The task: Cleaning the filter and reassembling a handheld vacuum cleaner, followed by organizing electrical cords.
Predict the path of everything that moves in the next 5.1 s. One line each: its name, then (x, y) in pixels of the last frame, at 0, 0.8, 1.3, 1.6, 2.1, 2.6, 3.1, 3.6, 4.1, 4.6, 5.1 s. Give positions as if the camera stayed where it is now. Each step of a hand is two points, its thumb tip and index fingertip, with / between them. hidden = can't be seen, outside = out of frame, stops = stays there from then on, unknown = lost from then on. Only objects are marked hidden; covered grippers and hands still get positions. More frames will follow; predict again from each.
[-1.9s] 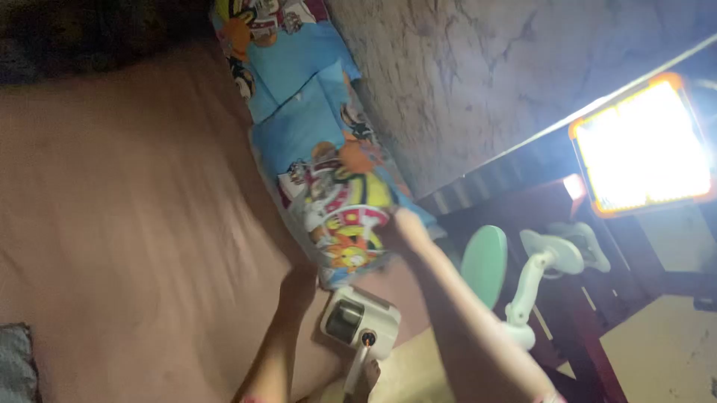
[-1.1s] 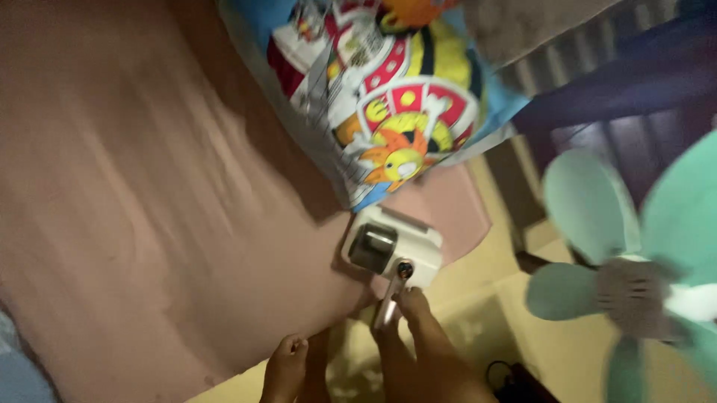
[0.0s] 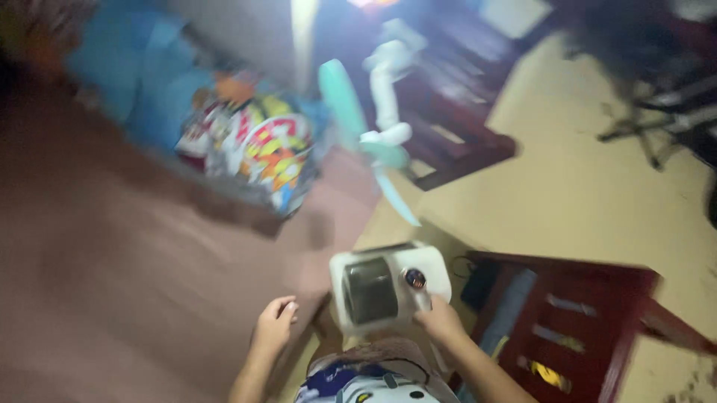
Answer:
white handheld vacuum cleaner: (394, 287) (668, 242) outside outside outside outside outside outside outside outside outside
clear gray dust cup: (369, 291) (618, 230) outside outside outside outside outside outside outside outside outside
left hand: (291, 305)/(293, 300) (474, 222)/(476, 221) (694, 132)/(689, 141) outside outside outside outside outside outside outside outside
right hand: (418, 314)/(422, 303) (645, 302)/(650, 299) outside outside outside outside outside outside outside outside outside

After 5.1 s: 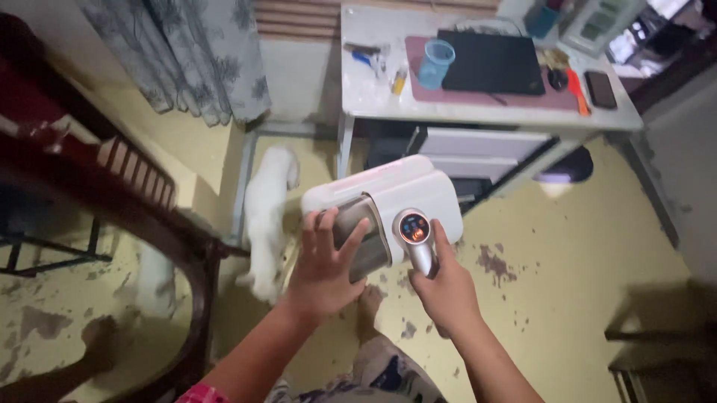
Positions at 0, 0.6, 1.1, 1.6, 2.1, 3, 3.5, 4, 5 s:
white handheld vacuum cleaner: (390, 215) (401, 67) outside outside (379, 7) outside hidden hidden hidden
clear gray dust cup: (354, 240) (345, 86) (300, 13) (310, 12) outside (341, 39) (315, 163) outside hidden
beige lid with pleated filter: hidden (355, 73) (304, 4) (316, 6) outside (344, 23) (305, 135) outside hidden
left hand: (365, 280)/(368, 223) (359, 119)/(325, 68) (310, 35)/outside (314, 34)/outside (323, 22)/outside (367, 73)/(321, 24) (360, 171)/(288, 172) outside unknown
right hand: (416, 276)/(440, 219) (424, 106)/(438, 71) (384, 4)/outside (386, 12)/(401, 1) (388, 23)/(405, 9) (353, 34)/(347, 35) (320, 135)/(307, 139) outside unknown

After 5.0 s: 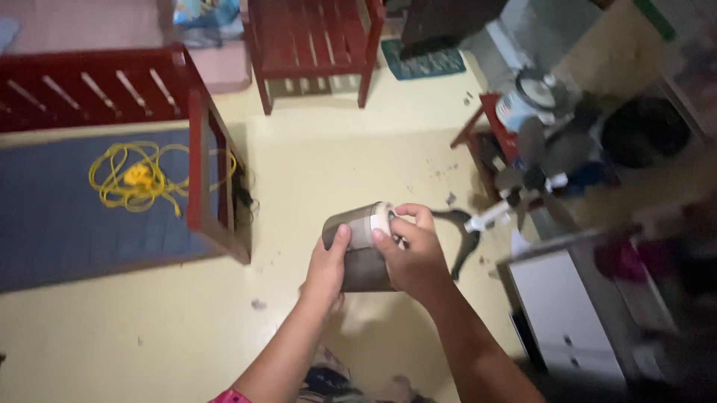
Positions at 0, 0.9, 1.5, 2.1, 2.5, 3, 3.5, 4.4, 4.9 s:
clear gray dust cup: (358, 250) (422, 15) outside outside outside outside outside outside outside
beige lid with pleated filter: (379, 228) outside outside outside outside outside outside outside outside
left hand: (343, 227)/(350, 222) outside outside outside outside outside outside outside outside
right hand: (378, 237)/(381, 235) outside outside outside outside outside outside outside outside

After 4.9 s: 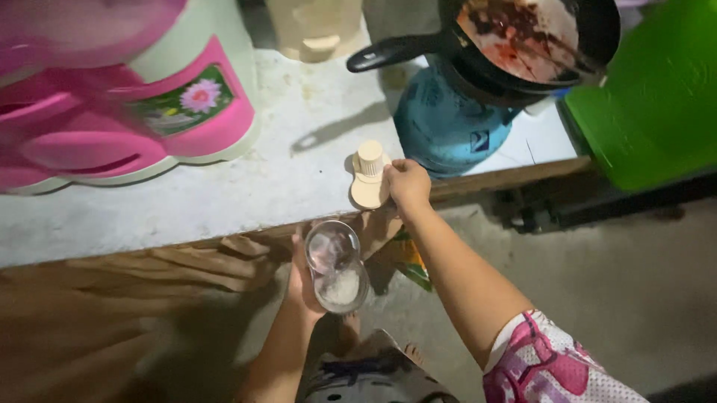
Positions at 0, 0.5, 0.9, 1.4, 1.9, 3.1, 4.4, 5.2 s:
clear gray dust cup: (336, 268) (416, 291) (473, 291) (443, 246) (439, 247) (448, 252) (447, 244) (490, 255)
green and yellow plastic trash bag: (410, 262) (410, 262) (410, 262) (412, 251) (405, 247) (412, 251) (414, 248) (416, 259)
left hand: (293, 236)/(339, 236) (406, 247)/(418, 257) (439, 264)/(424, 271) (416, 274)/(411, 280) (409, 273)/(406, 279) (409, 273)/(405, 277) (411, 272)/(406, 278) (374, 187)/(362, 172)
right hand: (387, 165)/(392, 164) (456, 296)/(429, 279) (498, 285)/(471, 282) (443, 248)/(462, 228) (429, 255)/(456, 237) (456, 254)/(468, 241) (446, 251)/(467, 232) (517, 252)/(498, 253)

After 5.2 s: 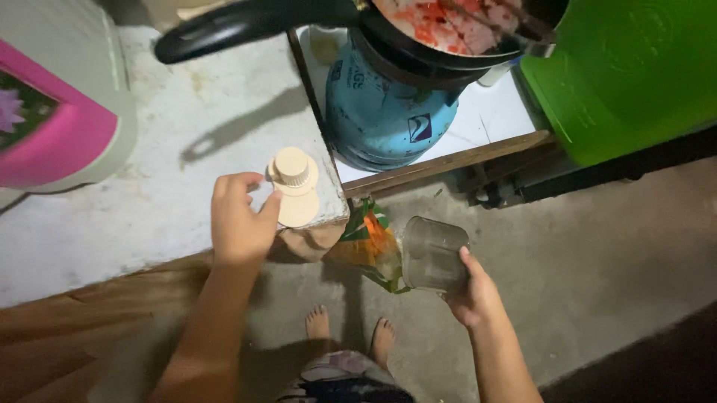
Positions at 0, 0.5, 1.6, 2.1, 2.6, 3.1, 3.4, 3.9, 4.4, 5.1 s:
clear gray dust cup: (435, 256) (413, 273) (347, 183) (284, 158) (248, 172) stops
beige lid with pleated filter: (294, 186) (294, 184) (267, 211) (252, 283) (248, 289) (305, 329) (309, 342) (323, 336) (290, 360) (312, 330)
left hand: (277, 197)/(259, 179) (276, 190)/(272, 194) (243, 232)/(228, 208) (202, 296)/(199, 257) (213, 302)/(201, 270) (280, 324)/(295, 286) (282, 340)/(295, 299) (299, 331)/(310, 295) (274, 338)/(297, 306) (293, 294)/(305, 285)
right hand: (464, 250)/(445, 249) (445, 268)/(428, 264) (376, 191)/(343, 188) (306, 169)/(293, 171) (286, 190)/(285, 186) (288, 325)/(304, 278) (291, 353)/(309, 292) (303, 367)/(323, 288) outside/(283, 358) (311, 397)/(276, 363)

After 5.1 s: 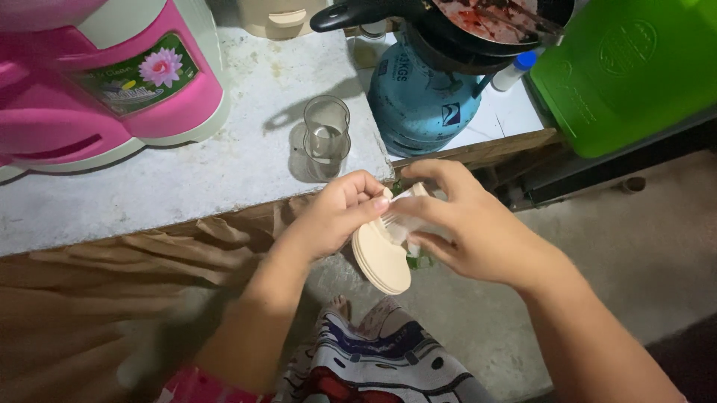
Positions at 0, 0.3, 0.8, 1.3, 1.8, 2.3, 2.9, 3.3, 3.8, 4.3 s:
beige lid with pleated filter: (388, 240) (396, 241) (411, 228) (407, 184) (415, 184) (433, 205) (423, 207) (419, 215) (414, 223) (393, 243)
left hand: (384, 201)/(388, 201) (397, 201)/(401, 203) (406, 197)/(410, 194) (396, 180)/(423, 177) (397, 184)/(420, 184) (423, 194)/(422, 185) (407, 188)/(416, 185) (401, 190)/(398, 180) (399, 199)/(401, 181) (380, 215)/(407, 225)
right hand: (410, 249)/(396, 214) (405, 257)/(395, 234) (460, 201)/(464, 197) (439, 213)/(438, 219) (419, 212)/(421, 214) (445, 189)/(440, 175) (444, 194)/(429, 159) (441, 209)/(429, 177) (429, 233)/(430, 200) (401, 238)/(396, 207)

